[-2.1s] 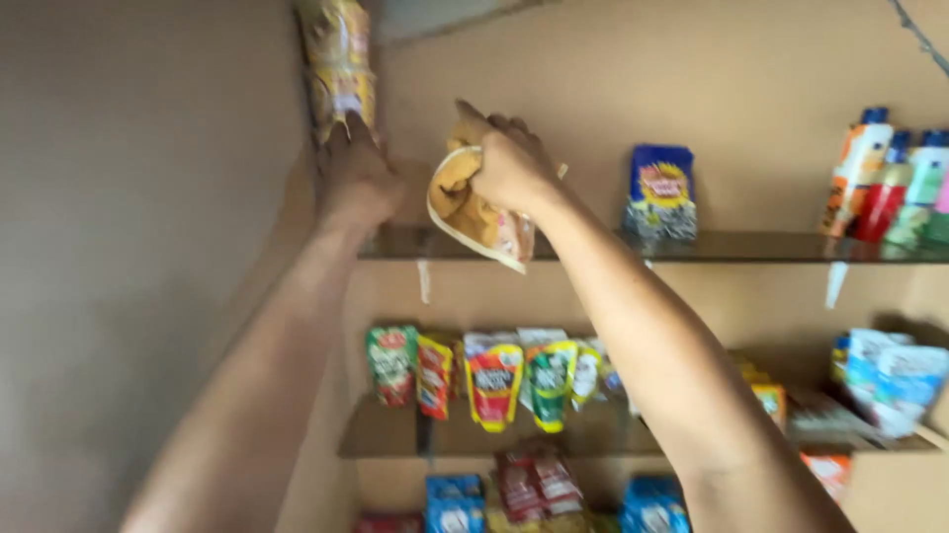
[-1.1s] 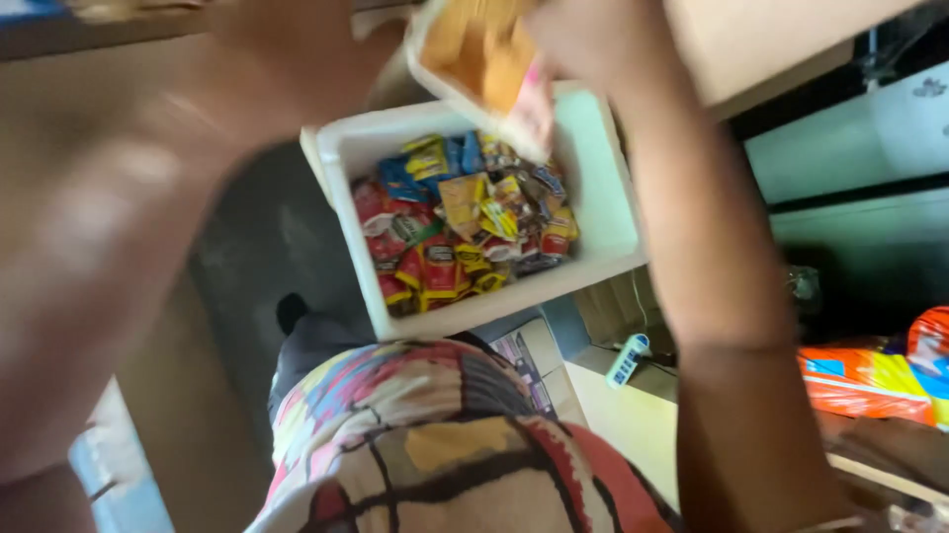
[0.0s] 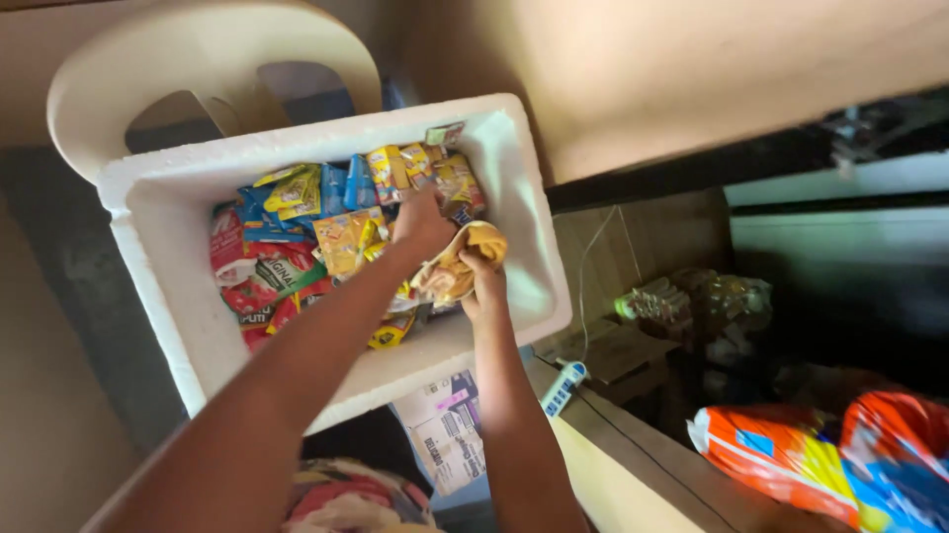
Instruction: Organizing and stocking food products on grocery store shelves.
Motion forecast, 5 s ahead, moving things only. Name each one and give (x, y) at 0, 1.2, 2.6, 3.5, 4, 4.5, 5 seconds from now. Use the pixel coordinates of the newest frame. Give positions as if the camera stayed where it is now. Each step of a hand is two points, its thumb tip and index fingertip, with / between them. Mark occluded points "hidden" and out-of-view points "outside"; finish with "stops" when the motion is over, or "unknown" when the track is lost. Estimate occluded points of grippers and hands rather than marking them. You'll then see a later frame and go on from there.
orange cleaning cloth: (464, 261) (175, 523) hidden hidden outside outside (286, 456)
brown Chubby candy bag: (457, 212) (149, 288) (92, 398) (107, 470) outside outside (118, 467)
left hand: (441, 222)/(434, 198) (207, 322)/(265, 286) (46, 484)/(133, 356) outside/(102, 399) outside/(163, 445) outside/(135, 457) (142, 526)/(177, 413)
right hand: (461, 252)/(472, 238) (243, 299)/(275, 268) (287, 406)/(274, 309) (325, 332)/(348, 216) (396, 218)/(359, 162) (386, 230)/(350, 198) (336, 244)/(333, 230)

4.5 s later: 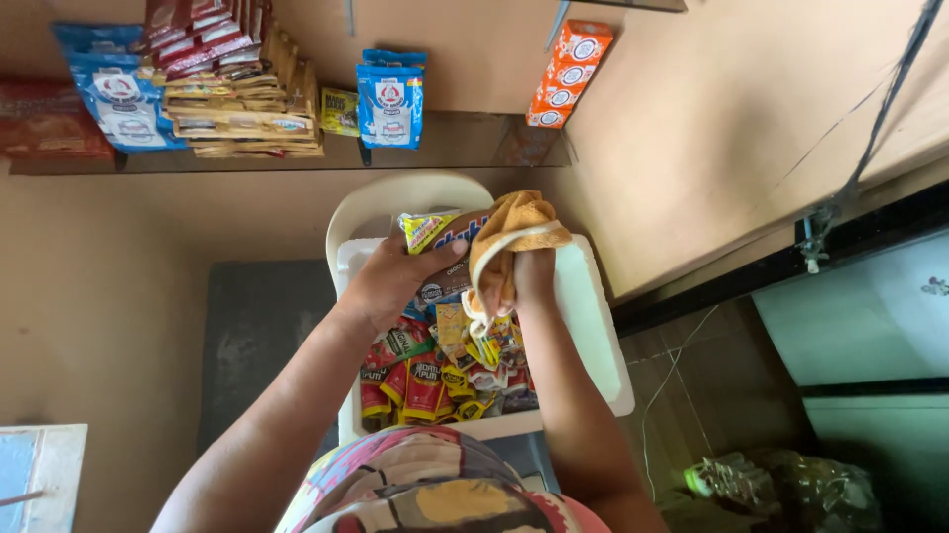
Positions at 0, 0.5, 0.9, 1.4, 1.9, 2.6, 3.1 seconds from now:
orange cleaning cloth: (510, 246) (493, 261) (508, 340) stops
brown Chubby candy bag: (452, 241) (436, 253) (434, 257) (444, 223) (442, 85) hidden outside
left hand: (459, 242)/(461, 231) (447, 263)/(448, 252) (431, 254)/(430, 249) (423, 230)/(420, 211) (386, 97)/(379, 52) unknown
right hand: (530, 215)/(514, 210) (495, 239)/(493, 237) (494, 293)/(509, 269) (492, 231)/(489, 212) (524, 92)/(519, 62) outside outside

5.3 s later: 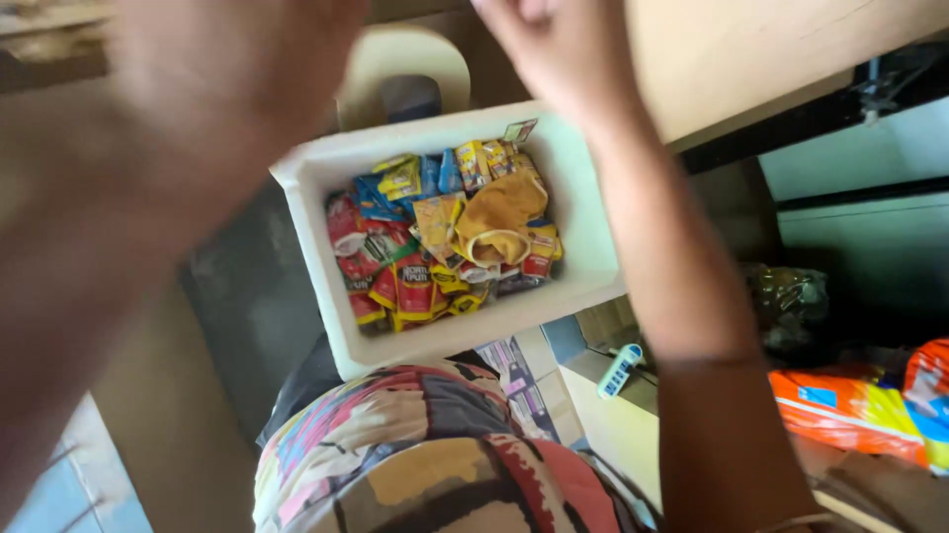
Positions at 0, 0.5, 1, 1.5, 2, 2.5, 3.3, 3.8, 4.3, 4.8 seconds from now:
orange cleaning cloth: (498, 221) (492, 200) (531, 210) (522, 162) (535, 161) (593, 194) (477, 181) (456, 254) (450, 164) (494, 151)
yellow Chuckie drink carton: (473, 164) (473, 164) (453, 140) (477, 150) (512, 152) (545, 256) (405, 309) (360, 264) (438, 314) (395, 297)
left hand: (343, 48)/(326, 48) (436, 202)/(424, 186) (473, 148)/(443, 145) (476, 165)/(464, 149) (500, 192)/(488, 135) (541, 305)/(516, 201) (435, 379)/(387, 245) (375, 321)/(328, 186) (407, 335)/(429, 226) (438, 396)/(415, 229)
right hand: (489, 3)/(514, 12) (474, 240)/(478, 206) (532, 201)/(539, 185) (525, 160)/(527, 141) (552, 143)/(537, 115) (638, 229)/(599, 150) (496, 236)/(496, 149) (427, 306)/(433, 223) (509, 295)/(472, 112) (519, 245)/(507, 144)

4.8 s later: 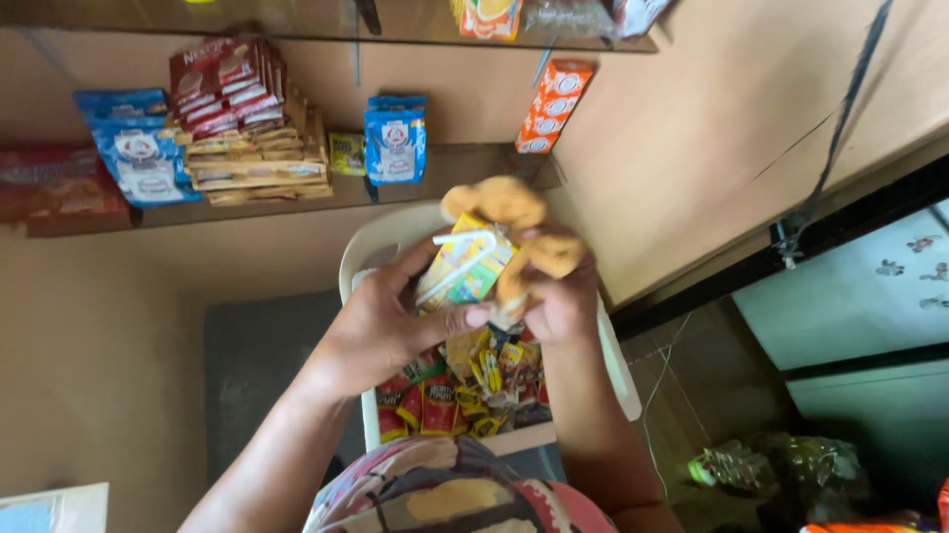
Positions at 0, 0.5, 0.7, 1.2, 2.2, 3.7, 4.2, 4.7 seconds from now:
orange cleaning cloth: (516, 234) (537, 242) (522, 257) (500, 245) (539, 226) (524, 246) (524, 250) (508, 278)
yellow Chuckie drink carton: (466, 266) (481, 258) (487, 267) (470, 275) (480, 269) (469, 260) (463, 256) (446, 231)
left hand: (482, 321)/(475, 250) (500, 315)/(472, 220) (472, 307)/(470, 222) (460, 293)/(444, 214) (479, 324)/(466, 216) (460, 303)/(457, 205) (455, 297)/(448, 203) (455, 263)/(423, 182)
right hand: (529, 277)/(523, 229) (530, 277)/(526, 238) (515, 276)/(511, 224) (505, 258)/(495, 239) (546, 256)/(553, 211) (494, 273)/(494, 246) (521, 263)/(509, 243) (491, 295)/(511, 235)

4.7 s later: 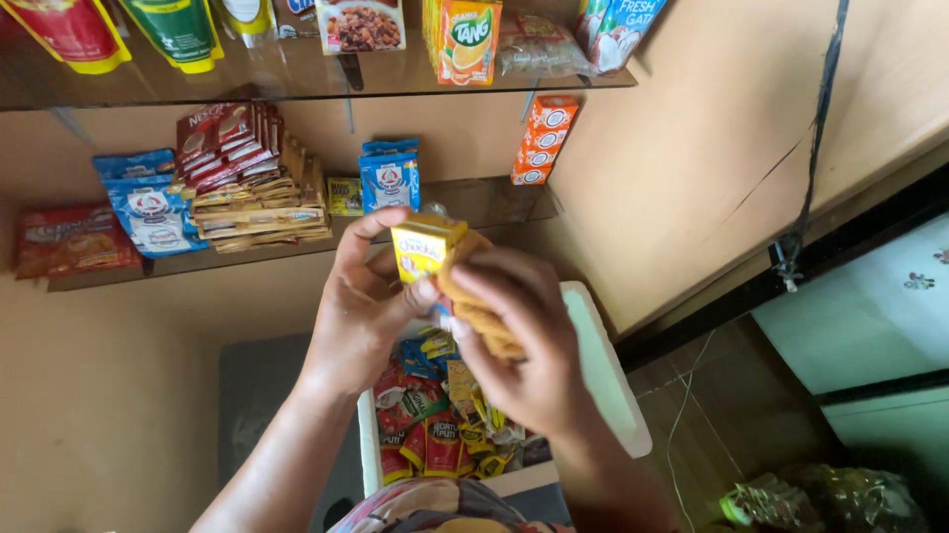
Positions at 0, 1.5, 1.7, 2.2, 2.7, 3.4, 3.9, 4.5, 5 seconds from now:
orange cleaning cloth: (482, 303) (477, 376) stops
yellow Chuckie drink carton: (426, 259) (499, 109) (486, 73) hidden hidden outside outside outside outside
left hand: (434, 290)/(403, 214) (460, 141)/(426, 62) (427, 127)/(375, 16) outside outside outside outside outside outside
right hand: (467, 320)/(480, 262) (485, 161)/(480, 113) (473, 123)/(464, 73) outside outside outside outside outside outside

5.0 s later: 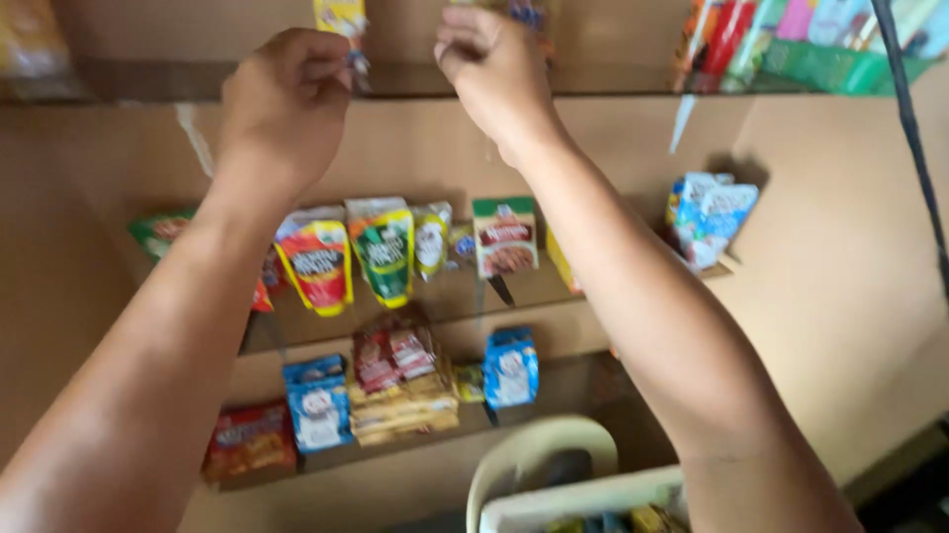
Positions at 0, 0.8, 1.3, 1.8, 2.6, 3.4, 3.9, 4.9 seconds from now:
orange cleaning cloth: outside outside (619, 519) (670, 482) (703, 460) (660, 405) (632, 383) (645, 390)
yellow Chuckie drink carton: (633, 507) (633, 507) (633, 507) (626, 500) (619, 468) (633, 442) (608, 426) (603, 420)
left hand: (337, 92)/(342, 63) (611, 420)/(611, 409) (600, 505)/(600, 495) (615, 493)/(613, 482) (621, 455)/(627, 452) (619, 432)/(655, 435) (590, 411)/(628, 420) (593, 402)/(622, 404)
right hand: (440, 62)/(441, 29) (630, 395)/(619, 393) outside/(612, 502) (682, 484)/(687, 468) (712, 453)/(694, 443) (697, 418)/(659, 380) (652, 409)/(642, 387) (658, 401)/(640, 371)

